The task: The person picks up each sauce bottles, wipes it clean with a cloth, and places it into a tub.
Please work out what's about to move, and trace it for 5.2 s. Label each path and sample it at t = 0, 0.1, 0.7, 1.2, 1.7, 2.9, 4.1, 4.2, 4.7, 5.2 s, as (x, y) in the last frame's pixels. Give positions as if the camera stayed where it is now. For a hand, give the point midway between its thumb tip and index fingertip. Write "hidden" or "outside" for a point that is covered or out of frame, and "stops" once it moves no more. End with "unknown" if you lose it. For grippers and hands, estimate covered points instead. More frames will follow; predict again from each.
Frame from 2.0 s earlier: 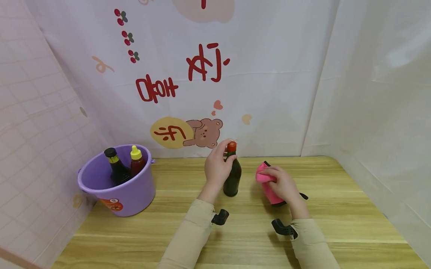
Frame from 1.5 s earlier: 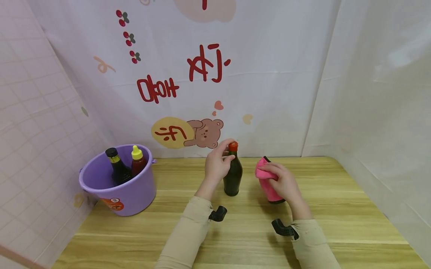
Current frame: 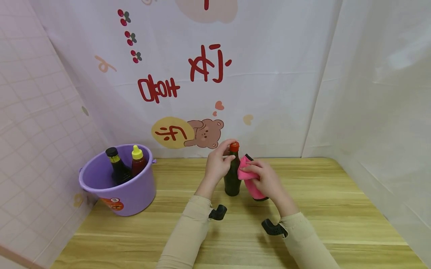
pink cloth with black trim: (251, 180) (252, 181) (254, 188) (255, 196) (255, 197) (249, 166) (252, 187) (252, 187) (253, 193) (253, 198)
right hand: (246, 174) (247, 176) (251, 183) (248, 193) (247, 194) (244, 159) (248, 180) (249, 181) (248, 188) (246, 194)

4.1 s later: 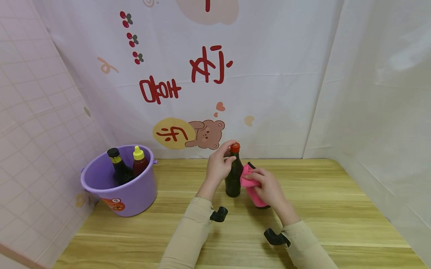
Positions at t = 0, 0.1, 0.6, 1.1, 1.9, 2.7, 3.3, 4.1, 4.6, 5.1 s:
pink cloth with black trim: (253, 188) (253, 188) (254, 194) (254, 199) (255, 199) (269, 191) (269, 185) (250, 164) (249, 172) (252, 185)
right hand: (249, 181) (249, 182) (248, 189) (246, 195) (247, 196) (265, 182) (266, 178) (248, 157) (244, 166) (247, 180)

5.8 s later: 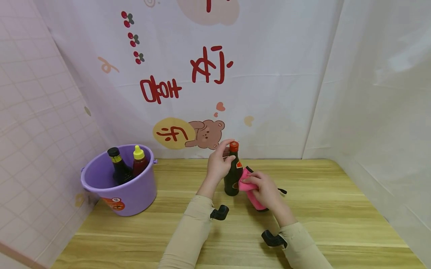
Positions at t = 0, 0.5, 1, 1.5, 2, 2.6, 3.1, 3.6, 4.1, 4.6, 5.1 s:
pink cloth with black trim: (253, 191) (253, 198) (257, 183) (248, 167) (248, 177) (251, 190) (252, 191) (253, 195) (253, 199) (260, 196) (273, 188)
right hand: (248, 186) (245, 196) (252, 176) (244, 161) (243, 172) (246, 184) (247, 186) (247, 191) (245, 196) (251, 191) (270, 180)

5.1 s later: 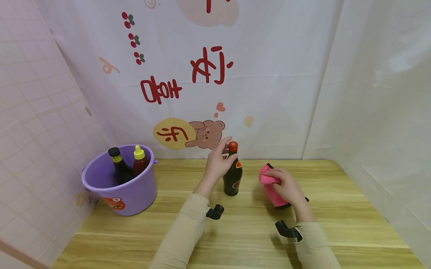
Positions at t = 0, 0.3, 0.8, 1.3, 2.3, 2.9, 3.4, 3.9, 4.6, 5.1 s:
dark sauce bottle with red cap: (232, 172) (232, 171) (232, 171) (220, 161) (142, 128) (98, 136) (100, 150) (108, 164) (114, 173) (120, 177)
pink cloth with black trim: (273, 188) (280, 185) stops
left hand: (236, 146) (237, 147) (238, 148) (221, 136) (125, 92) (73, 98) (79, 117) (94, 136) (105, 154) (111, 162)
right hand: (270, 180) (276, 177) stops

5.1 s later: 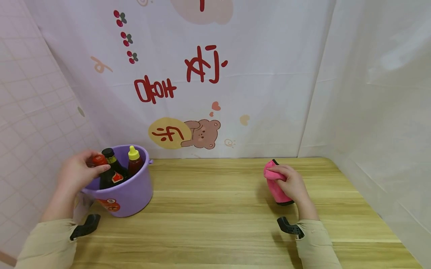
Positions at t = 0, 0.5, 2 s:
pink cloth with black trim: (277, 184) (277, 184) (254, 196)
left hand: (104, 163) (106, 165) (156, 153)
right hand: (274, 175) (274, 175) (243, 194)

